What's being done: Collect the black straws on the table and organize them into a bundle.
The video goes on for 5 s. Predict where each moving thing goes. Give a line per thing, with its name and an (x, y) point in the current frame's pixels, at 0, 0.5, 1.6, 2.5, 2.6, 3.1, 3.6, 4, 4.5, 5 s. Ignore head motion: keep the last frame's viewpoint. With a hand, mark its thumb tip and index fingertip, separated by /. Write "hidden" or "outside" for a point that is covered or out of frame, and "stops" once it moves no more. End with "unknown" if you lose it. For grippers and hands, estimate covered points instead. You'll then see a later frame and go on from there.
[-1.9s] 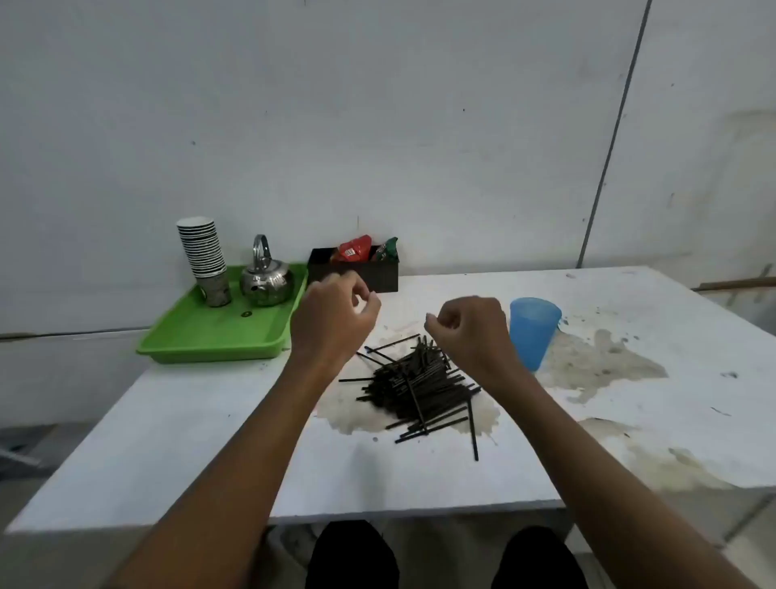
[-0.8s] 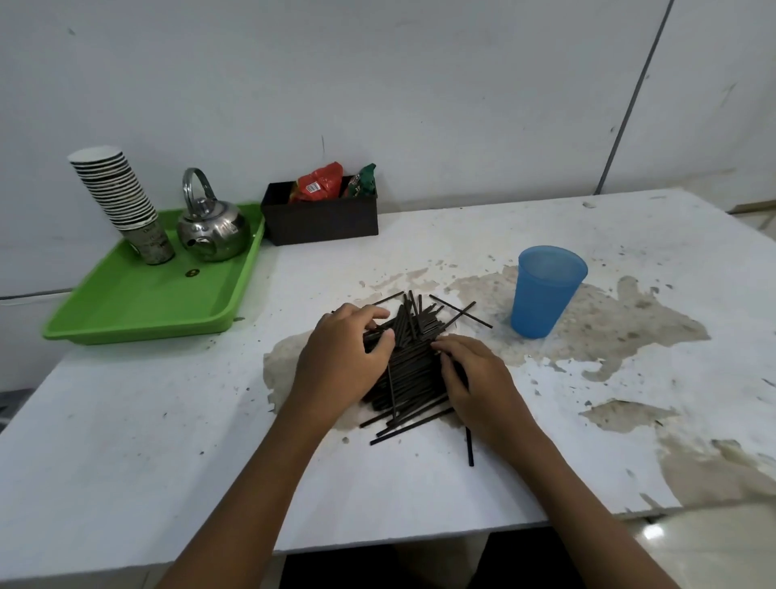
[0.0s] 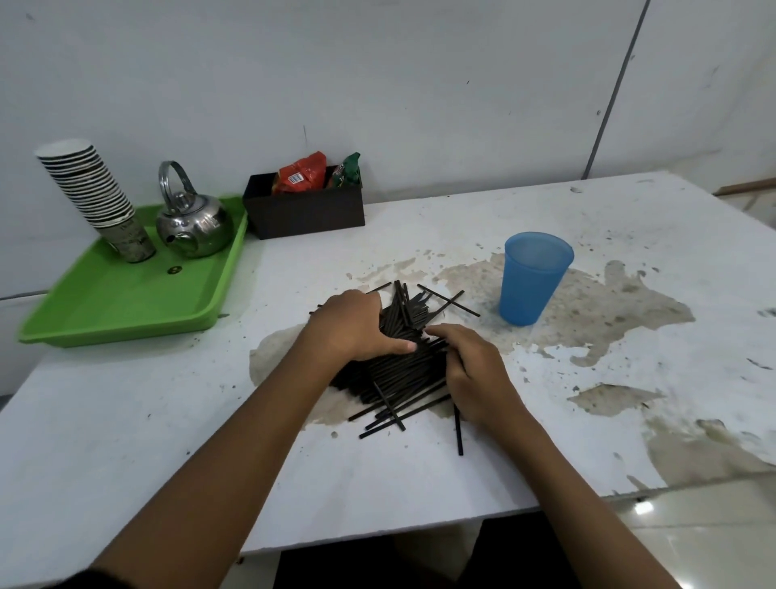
bundle of black straws: (395, 322) (389, 319) (374, 322) (336, 282) (300, 283) (205, 311) (224, 326) (227, 339) (218, 354) (227, 359)
left hand: (417, 348)/(376, 317) (429, 297)/(387, 310) (393, 325)/(375, 323) (351, 270)/(358, 277) (315, 260)/(326, 262) (217, 305)/(226, 302) (237, 324)/(246, 333) (241, 322)/(245, 320) (257, 332)/(248, 341) (255, 341)/(252, 367)
right hand: (453, 350)/(427, 329) (461, 348)/(433, 322) (456, 346)/(431, 327) (437, 342)/(415, 328) (422, 332)/(398, 317) (310, 319)/(275, 310) (241, 288)/(206, 262) (278, 300)/(221, 280) (270, 325)/(193, 301) (274, 337)/(200, 317)

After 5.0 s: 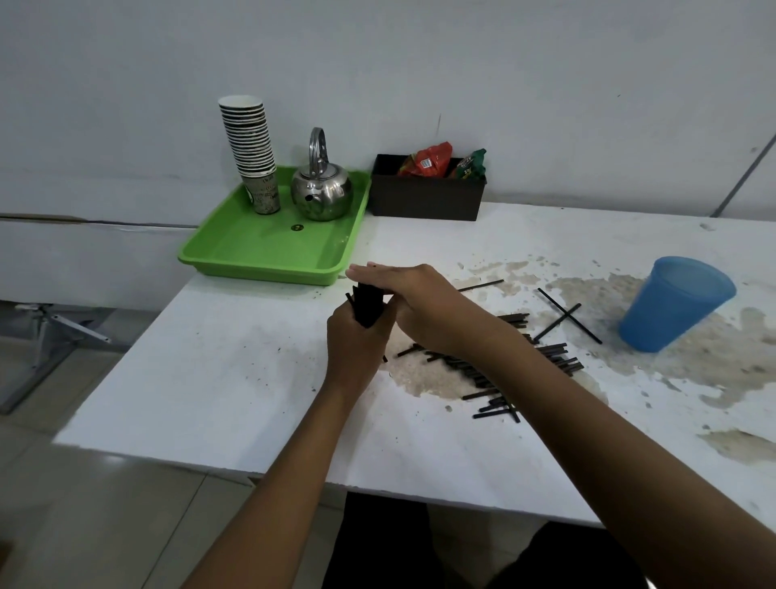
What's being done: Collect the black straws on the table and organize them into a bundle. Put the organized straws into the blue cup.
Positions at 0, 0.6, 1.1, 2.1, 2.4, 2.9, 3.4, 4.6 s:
bundle of black straws: (367, 315) (367, 301) (365, 312) (500, 278) (595, 241) (664, 196) (664, 232) (663, 279)
left hand: (393, 305)/(383, 328) (399, 297)/(382, 307) (383, 304)/(386, 321) (536, 247)/(554, 249) (631, 207)/(657, 211) (704, 155)/(731, 161) (704, 198)/(730, 212) (719, 278)/(699, 253)
right hand: (416, 304)/(354, 271) (420, 290)/(369, 254) (416, 305)/(359, 263) (627, 326)/(645, 304) (659, 333)/(729, 324) (647, 325)/(686, 311) stops

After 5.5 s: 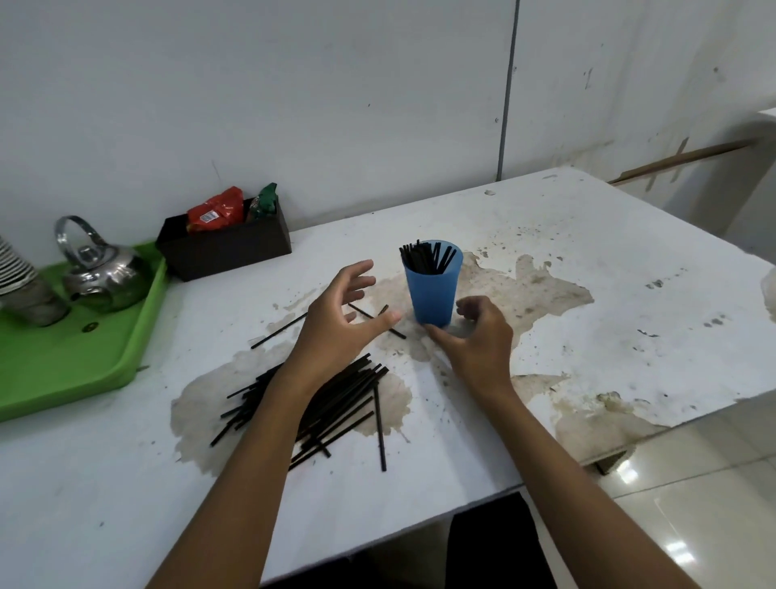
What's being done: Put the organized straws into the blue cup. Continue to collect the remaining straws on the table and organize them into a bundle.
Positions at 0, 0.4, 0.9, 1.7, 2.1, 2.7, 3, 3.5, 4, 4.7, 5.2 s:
bundle of black straws: hidden (320, 379) (325, 379) (229, 310) (204, 325) (214, 339) (205, 341) (196, 360) (203, 358) (199, 349) (284, 277)
left hand: (399, 310)/(374, 262) (358, 388)/(323, 343) (353, 380)/(337, 357) (235, 288)/(250, 288) (207, 310)/(218, 302) (214, 324)/(219, 306) (211, 324)/(228, 328) (215, 329)/(227, 328) (227, 337)/(231, 350) (198, 314)/(231, 311) (277, 237)/(311, 236)
right hand: (426, 325)/(454, 308) (393, 366)/(395, 369) (399, 365)/(398, 366) (363, 360)/(363, 362) (300, 347)/(295, 349) (249, 318)/(236, 312) (264, 335)/(222, 295) (238, 331)/(177, 305) (242, 338)/(179, 314) (283, 339)/(271, 323) (410, 324)/(444, 329)

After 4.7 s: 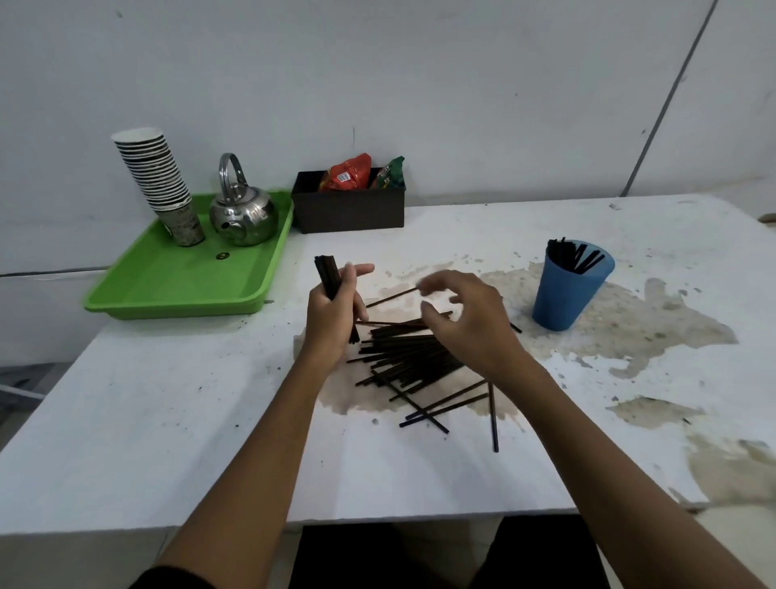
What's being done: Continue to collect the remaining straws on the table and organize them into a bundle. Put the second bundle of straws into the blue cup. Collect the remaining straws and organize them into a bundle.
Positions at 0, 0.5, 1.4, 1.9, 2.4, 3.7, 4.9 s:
bundle of black straws: (337, 296) (435, 246) (559, 234) (569, 250) (568, 262) hidden hidden
bundle of black straws: hidden hidden hidden hidden hidden (438, 352) (433, 307)
left hand: (348, 263)/(371, 268) (440, 207)/(471, 212) (581, 203)/(599, 194) (603, 194)/(581, 214) (571, 197)/(543, 188) (468, 378)/(442, 340) (446, 309)/(438, 319)
right hand: (425, 305)/(417, 287) (539, 319)/(578, 333) (549, 308)/(590, 291) (549, 307)/(588, 291) (550, 307)/(589, 291) (543, 338)/(551, 341) (547, 339)/(555, 335)

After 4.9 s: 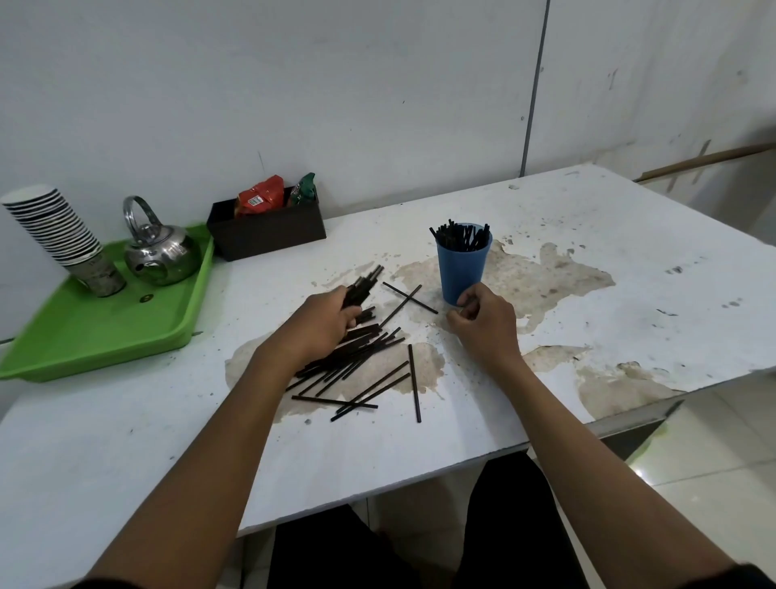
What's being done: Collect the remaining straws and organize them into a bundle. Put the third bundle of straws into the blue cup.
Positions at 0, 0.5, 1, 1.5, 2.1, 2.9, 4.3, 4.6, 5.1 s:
bundle of black straws: (346, 305) (387, 241) (416, 260) (421, 281) (422, 288) (408, 243) (452, 235) (455, 232) (456, 240)
left hand: (358, 304)/(353, 314) (391, 227)/(402, 231) (425, 255)/(435, 255) (428, 281)/(441, 287) (435, 285)/(444, 267) (411, 224)/(423, 237) (465, 227)/(464, 235) (470, 215)/(472, 214) (447, 222)/(425, 191)
right hand: (455, 313)/(460, 308) (458, 309)/(463, 304) (479, 296)/(482, 295) (464, 263)/(442, 217) (448, 281)/(419, 240) (452, 291)/(483, 265) (450, 292)/(477, 273) stops

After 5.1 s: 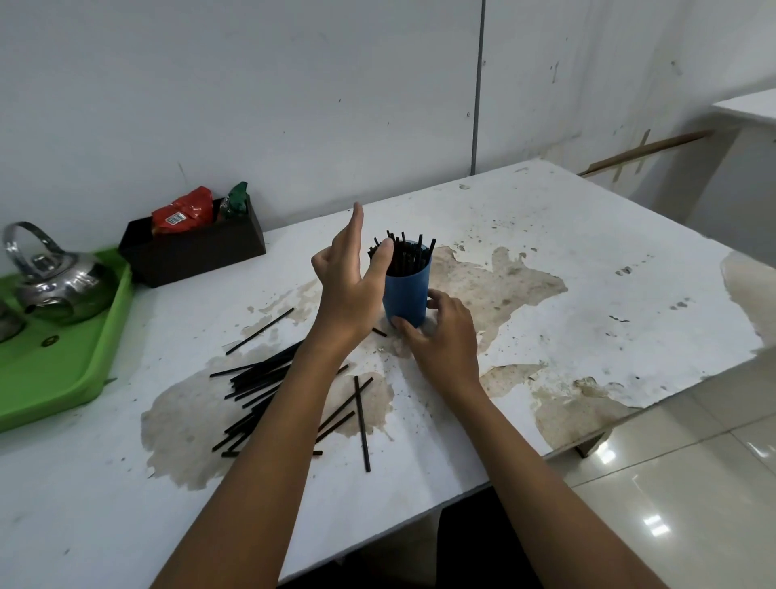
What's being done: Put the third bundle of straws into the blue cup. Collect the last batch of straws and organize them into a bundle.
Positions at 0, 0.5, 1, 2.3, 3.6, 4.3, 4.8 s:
bundle of black straws: (262, 389) (262, 389) (277, 388) (260, 301) (324, 321) (323, 329) (290, 220)
left hand: (383, 241)/(357, 206) (331, 354)/(316, 318) (317, 378)/(297, 358) (277, 281)/(288, 291) (341, 312)/(348, 312) (344, 314)/(353, 307) (292, 200)/(314, 211)
right hand: (396, 315)/(423, 288) (397, 346)/(405, 350) (403, 347)/(409, 351) (399, 347)/(402, 350) (363, 318)/(341, 274) (353, 314)/(347, 291) (387, 319)/(435, 286)

